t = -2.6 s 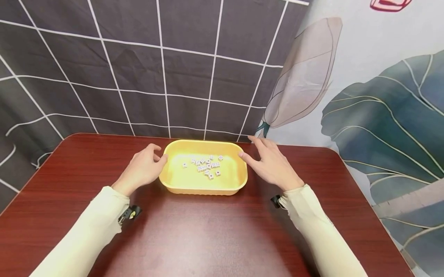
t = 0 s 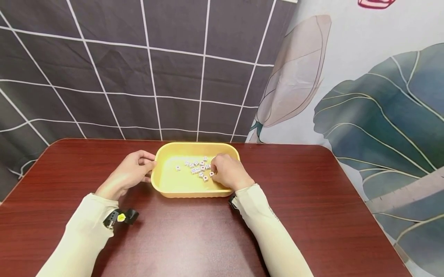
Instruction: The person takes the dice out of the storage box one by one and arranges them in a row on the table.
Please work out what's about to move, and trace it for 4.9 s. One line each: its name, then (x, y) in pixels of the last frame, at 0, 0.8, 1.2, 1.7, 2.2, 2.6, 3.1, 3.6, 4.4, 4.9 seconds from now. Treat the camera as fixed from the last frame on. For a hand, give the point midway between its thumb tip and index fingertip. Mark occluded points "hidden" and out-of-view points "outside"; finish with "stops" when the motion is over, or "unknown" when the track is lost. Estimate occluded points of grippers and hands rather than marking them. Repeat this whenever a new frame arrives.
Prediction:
small white die: (212, 174) (215, 162) (225, 158) (241, 154) (247, 158) (248, 162) stops
right hand: (218, 177) (219, 166) (228, 161) (244, 158) (251, 161) (251, 165) (252, 166) (252, 162) (241, 154) (227, 156)

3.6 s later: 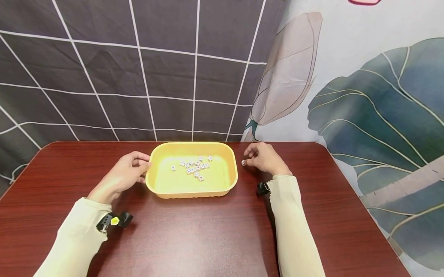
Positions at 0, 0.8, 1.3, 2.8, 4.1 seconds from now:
right hand: (247, 161) (236, 153) (222, 156) (212, 170) (213, 164)

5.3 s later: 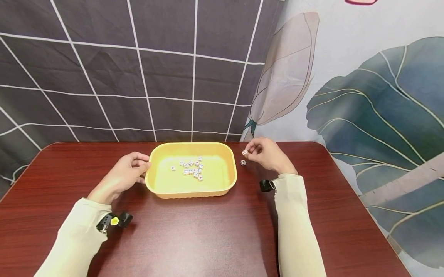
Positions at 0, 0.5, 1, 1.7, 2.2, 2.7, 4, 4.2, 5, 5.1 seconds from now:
small white die: (245, 152) (250, 160) (250, 162) (254, 162) (249, 161) stops
right hand: (249, 156) (255, 162) (253, 164) (257, 165) (254, 164) (251, 156) (208, 165) (204, 172) (204, 181) (204, 181)

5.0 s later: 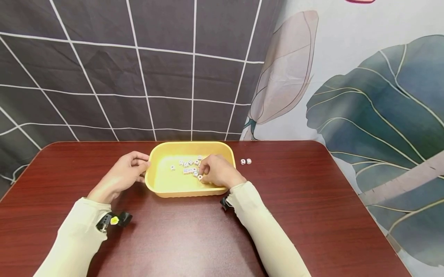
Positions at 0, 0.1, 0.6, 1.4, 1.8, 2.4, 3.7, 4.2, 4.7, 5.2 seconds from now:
small white die: (200, 177) (200, 177) (202, 168) (222, 155) (233, 151) (248, 150) (255, 161) stops
right hand: (204, 180) (203, 180) (207, 171) (226, 158) (237, 155) (251, 154) (259, 163) (258, 162) (257, 156) (244, 152)

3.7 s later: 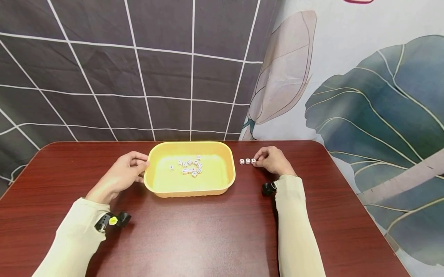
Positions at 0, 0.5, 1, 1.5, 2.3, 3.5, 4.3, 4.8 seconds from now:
small white die: (199, 171) (199, 171) (199, 171) (199, 171) (199, 171) (199, 171) (199, 172) (206, 163)
right hand: (258, 163) (257, 162) (255, 156) (243, 152) (222, 153) (205, 171) (204, 175) (209, 166)

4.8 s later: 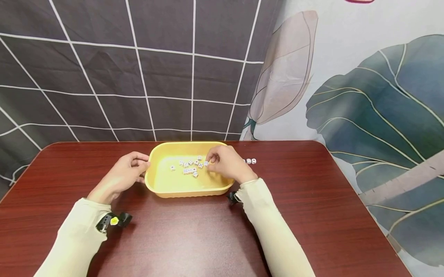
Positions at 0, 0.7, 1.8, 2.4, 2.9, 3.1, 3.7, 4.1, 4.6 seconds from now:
small white die: (207, 163) (221, 157) (244, 151) (255, 151) (260, 157) stops
right hand: (210, 166) (225, 159) (248, 154) (260, 154) (265, 158) (265, 160) (264, 162) (265, 157) (255, 152)

